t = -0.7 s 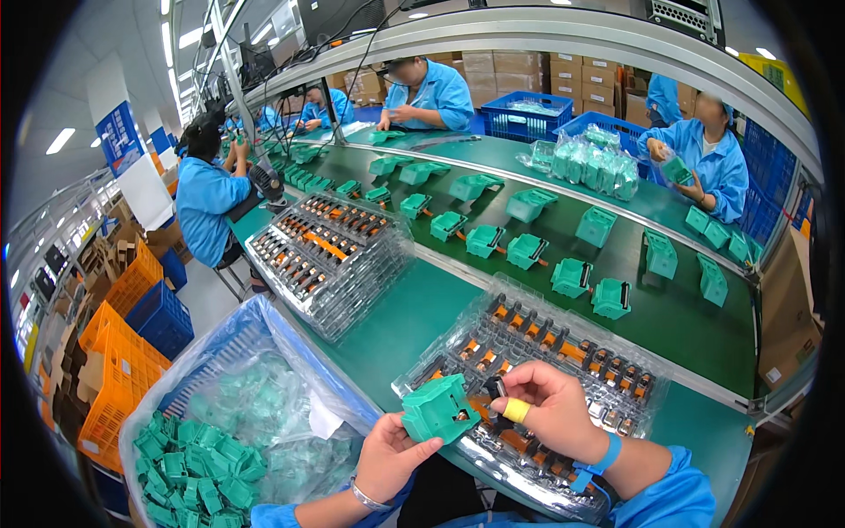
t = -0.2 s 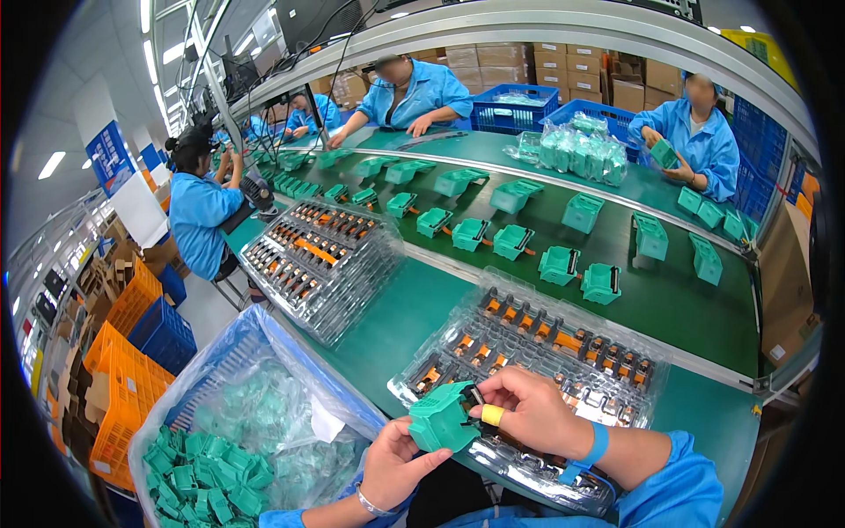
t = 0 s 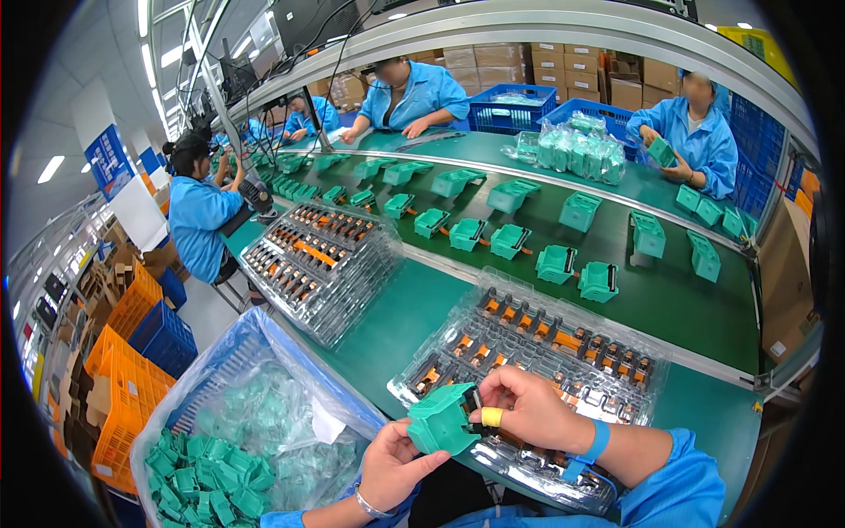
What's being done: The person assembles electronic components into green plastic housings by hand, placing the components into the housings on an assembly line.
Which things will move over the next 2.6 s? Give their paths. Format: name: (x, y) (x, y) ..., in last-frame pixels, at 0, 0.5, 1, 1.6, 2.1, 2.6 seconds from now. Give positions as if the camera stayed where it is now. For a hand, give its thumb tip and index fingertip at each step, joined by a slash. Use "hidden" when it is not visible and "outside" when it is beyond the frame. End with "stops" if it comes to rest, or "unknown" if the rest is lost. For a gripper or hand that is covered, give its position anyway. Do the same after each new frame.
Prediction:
green plastic housing: (442, 420) (449, 428) (507, 421) (632, 297) (627, 299) (618, 302)
black component with orange ribbon cable: (473, 403) (480, 413) (518, 413) (649, 295) (643, 295) (635, 296)
left hand: (442, 456)/(422, 432) (449, 464)/(429, 443) (431, 445)/(404, 404) (250, 524)/(212, 495) (217, 503)/(201, 485) (251, 441)/(271, 423)
right hand: (473, 416)/(479, 394) (474, 432)/(487, 418) (541, 427)/(534, 421) (644, 293)/(650, 296) (610, 306)/(606, 302) (471, 409)/(465, 387)

